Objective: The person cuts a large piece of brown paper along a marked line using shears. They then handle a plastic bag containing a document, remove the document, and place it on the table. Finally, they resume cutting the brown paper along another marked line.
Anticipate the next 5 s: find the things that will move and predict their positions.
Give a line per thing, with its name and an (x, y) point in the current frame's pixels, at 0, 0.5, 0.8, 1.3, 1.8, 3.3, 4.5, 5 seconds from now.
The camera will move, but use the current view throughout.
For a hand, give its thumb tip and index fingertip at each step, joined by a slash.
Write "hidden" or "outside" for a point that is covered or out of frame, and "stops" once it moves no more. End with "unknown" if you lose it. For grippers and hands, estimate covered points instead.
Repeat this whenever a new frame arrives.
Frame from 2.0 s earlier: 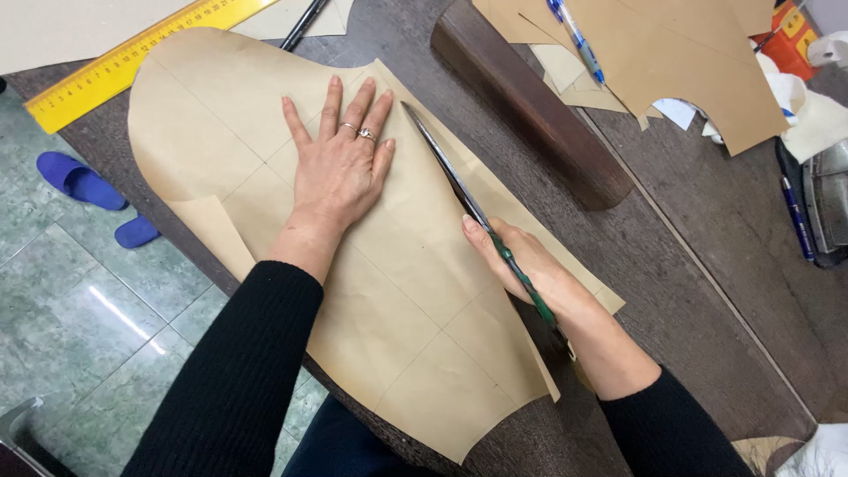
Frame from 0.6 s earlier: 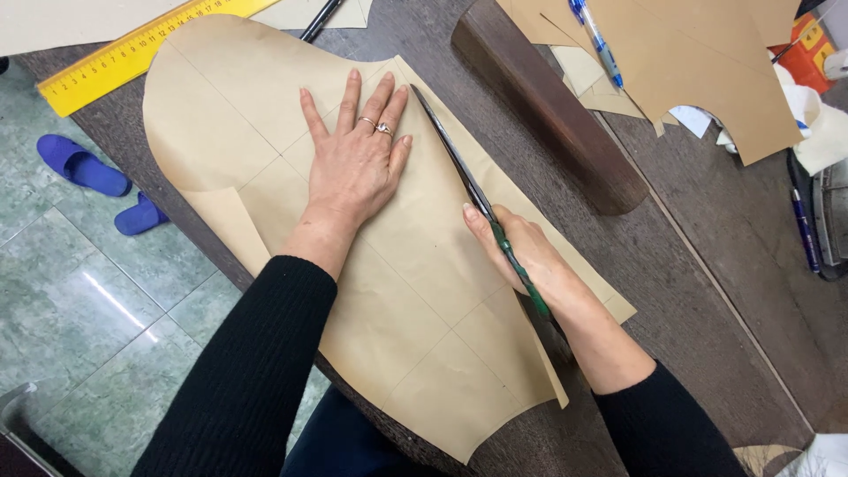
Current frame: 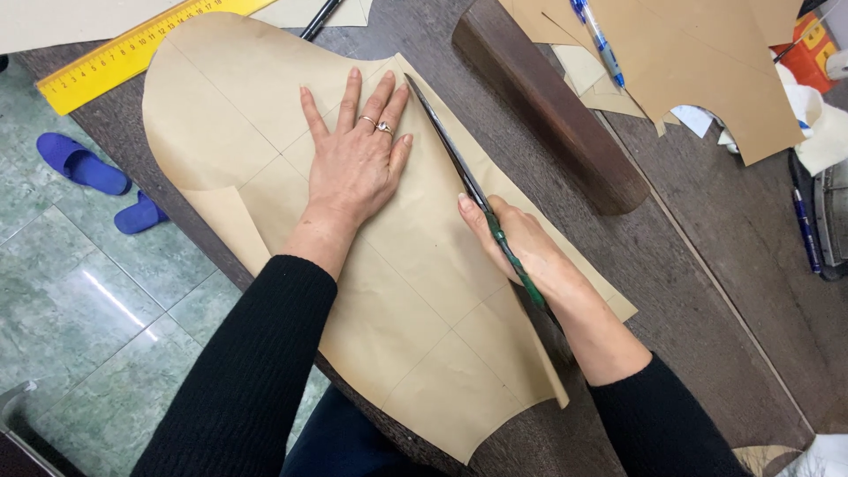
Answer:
green-handled shears: (484, 208) (483, 205) (480, 201) (476, 195) (472, 190) (753, 350) (749, 358) (749, 358)
long brown paper offcut strip: (543, 225) (543, 225) (543, 225) (543, 225) (543, 225) (569, 259) outside outside
small curved brown paper scrap: (765, 460) (765, 460) (765, 460) (765, 460) (765, 460) (765, 460) (702, 448) (692, 449)
left hand: (410, 137)/(405, 85) (410, 138)/(404, 84) (410, 138)/(402, 82) (409, 138)/(401, 82) (408, 138)/(400, 82) (506, 248)/(537, 214) (713, 400)/(751, 375) (763, 439)/(714, 426)
right hand: (461, 202)/(485, 236) (458, 196)/(490, 230) (453, 192)/(484, 230) (450, 184)/(476, 224) (445, 179)/(472, 218) (706, 380)/(733, 369) (738, 476)/outside (763, 450)/(782, 460)

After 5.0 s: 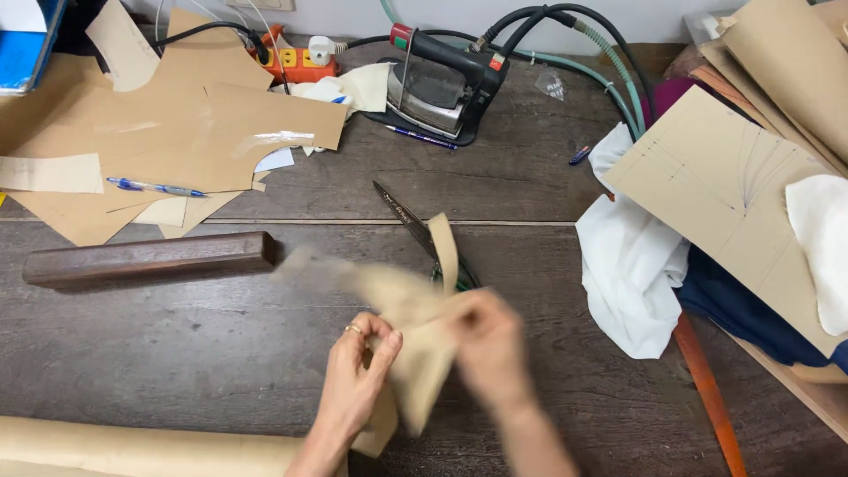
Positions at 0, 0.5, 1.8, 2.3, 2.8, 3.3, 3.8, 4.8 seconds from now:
long brown paper offcut strip: (384, 311) (274, 334) (190, 366) (162, 397) (182, 412) (171, 460) outside outside
small curved brown paper scrap: (427, 364) (344, 381) hidden hidden hidden hidden hidden hidden
left hand: (397, 334)/(388, 350) (282, 321)/(262, 312) (226, 337)/(243, 318) (201, 339)/(193, 338) (200, 356)/(192, 379) (175, 393)/(197, 411) outside outside
right hand: (446, 322)/(445, 322) (308, 398)/(329, 338) (218, 330)/(199, 314) (152, 472)/(199, 401) (156, 438)/(190, 407) (122, 445)/(103, 434) outside outside

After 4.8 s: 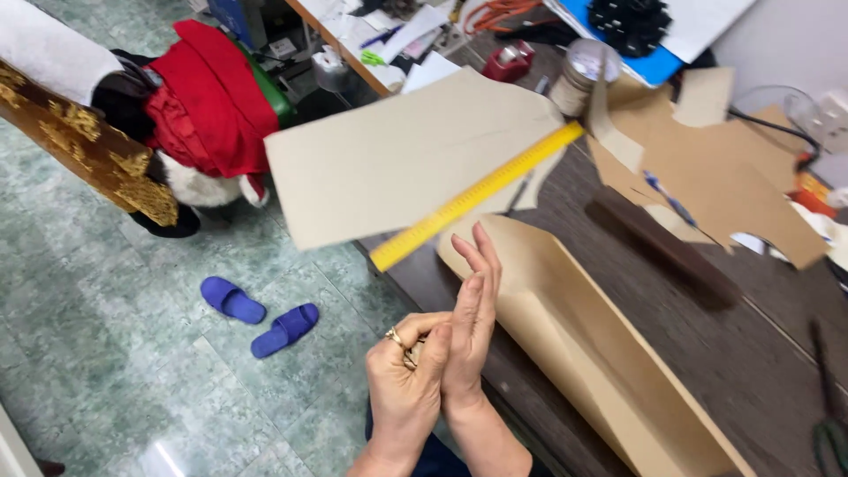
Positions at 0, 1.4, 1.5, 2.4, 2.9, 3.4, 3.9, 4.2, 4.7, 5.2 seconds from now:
green-handled shears: (831, 411) (831, 411) (831, 411) (831, 411) (831, 411) (831, 411) (838, 419) outside outside outside
long brown paper offcut strip: (415, 352) (329, 65) (330, 65) (322, 65) hidden hidden hidden hidden hidden hidden
dark wooden block: (660, 248) (660, 248) (660, 248) (660, 248) (660, 248) (665, 242) (653, 255) (782, 315) outside outside
left hand: (446, 326)/(459, 328) (329, 61)/(318, 53) (333, 58)/(324, 68) (299, 73)/(309, 60) (506, 188)/(514, 188) (627, 239)/(653, 223) (653, 279)/(671, 255) (780, 338)/(798, 318) outside outside
right hand: (477, 283)/(457, 242) (441, 96)/(415, 102) (439, 100)/(415, 107) (555, 247)/(560, 242) (689, 379)/(709, 367) (813, 440)/(823, 432) (827, 411)/(842, 415) outside outside outside

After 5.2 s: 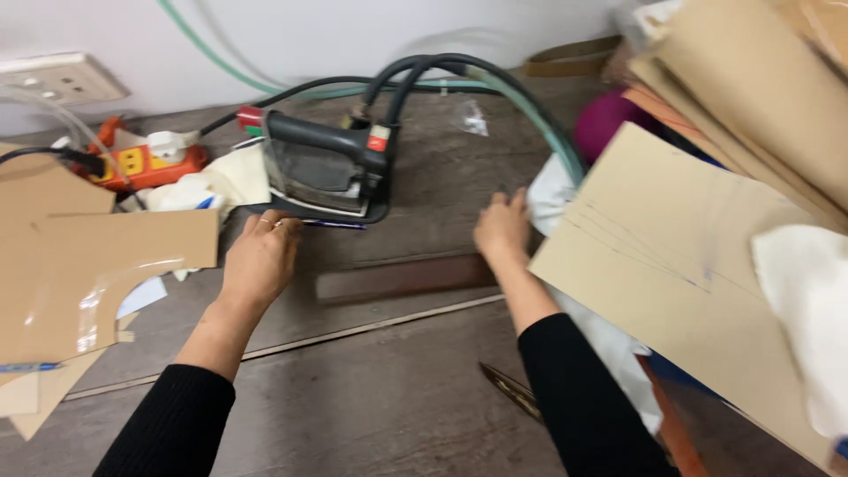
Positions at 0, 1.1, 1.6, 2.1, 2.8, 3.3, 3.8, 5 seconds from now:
dark blue pen: (318, 223) (217, 263) (232, 275) (261, 283) (225, 261) (227, 257) (227, 257) hidden
blue pen cap: hidden (316, 273) (306, 283) (309, 280) (267, 244) (255, 228) (255, 228) hidden
small clear plastic bag: (469, 118) (469, 118) (469, 118) (469, 118) (477, 114) (459, 111) (474, 99) outside
left hand: (296, 239)/(298, 230) (240, 264)/(227, 261) (245, 276)/(233, 269) (265, 273)/(279, 275) (208, 260)/(228, 271) (261, 300)/(261, 302) (272, 327)/(272, 331) outside
right hand: (484, 214)/(500, 202) (320, 284)/(313, 265) (305, 289)/(298, 275) (298, 284)/(296, 275) (475, 128)/(477, 129) (462, 133)/(462, 127) (475, 124)/(483, 120) unknown

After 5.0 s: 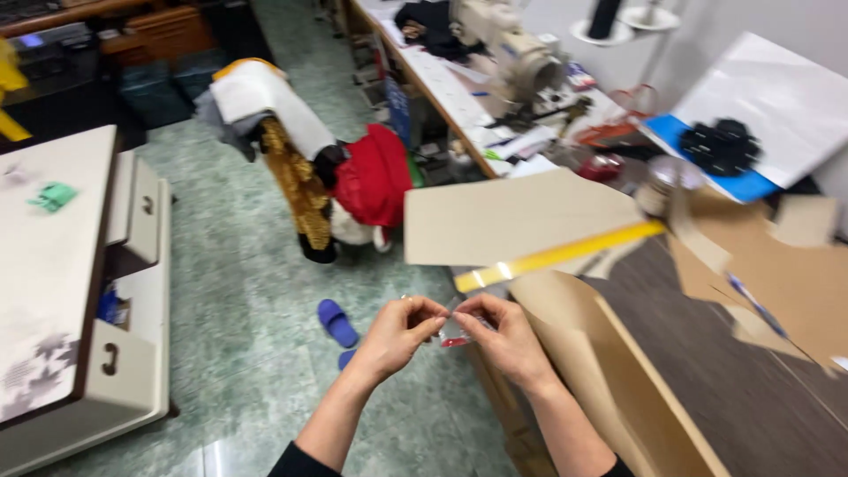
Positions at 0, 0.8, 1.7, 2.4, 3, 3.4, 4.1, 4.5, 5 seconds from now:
large brown paper sleeve pattern: (603, 384) (603, 384) (603, 384) (603, 384) (603, 384) (603, 384) (607, 429) (625, 448) (650, 460)
small clear plastic bag: (453, 331) (391, 164) (440, 127) (460, 137) (460, 149) hidden hidden hidden hidden
left hand: (448, 324)/(452, 316) (387, 190)/(391, 189) (430, 145)/(433, 148) (451, 156)/(448, 153) (452, 154)/(453, 158) (466, 147)/(467, 145) (570, 360)/(567, 364) (553, 442)/(549, 427) outside
right hand: (458, 317)/(457, 309) (402, 176)/(399, 183) (504, 171)/(498, 179) (506, 171)/(499, 178) (531, 200)/(524, 207) (662, 337)/(657, 340) outside/(703, 470) (760, 475)/outside outside

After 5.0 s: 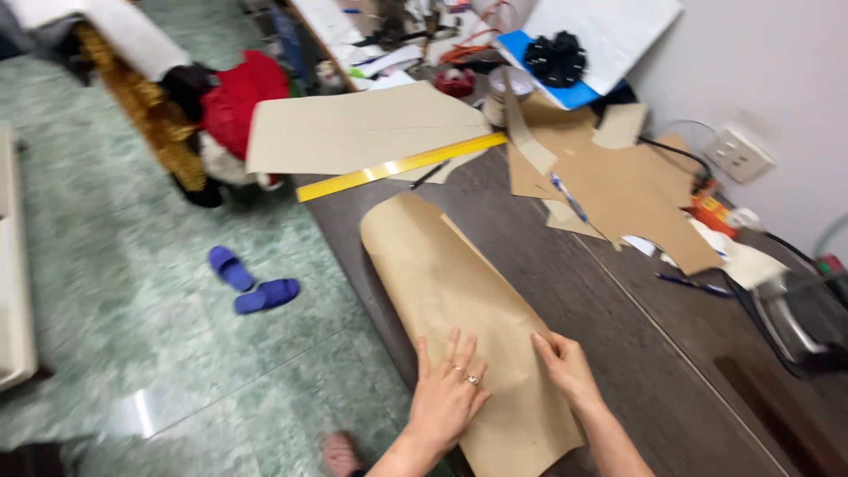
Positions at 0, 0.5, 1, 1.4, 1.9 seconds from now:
large brown paper sleeve pattern: (470, 325) (468, 316) (448, 309) (455, 305) (453, 326)
left hand: (484, 393)/(480, 363) (456, 415)/(445, 357) (430, 380)/(440, 343) (452, 403)/(448, 339) (457, 415)/(439, 341)
right hand: (533, 336)/(533, 353) (448, 361)/(442, 330) (470, 310)/(471, 279) (518, 339)/(522, 308) (565, 362)/(580, 335)

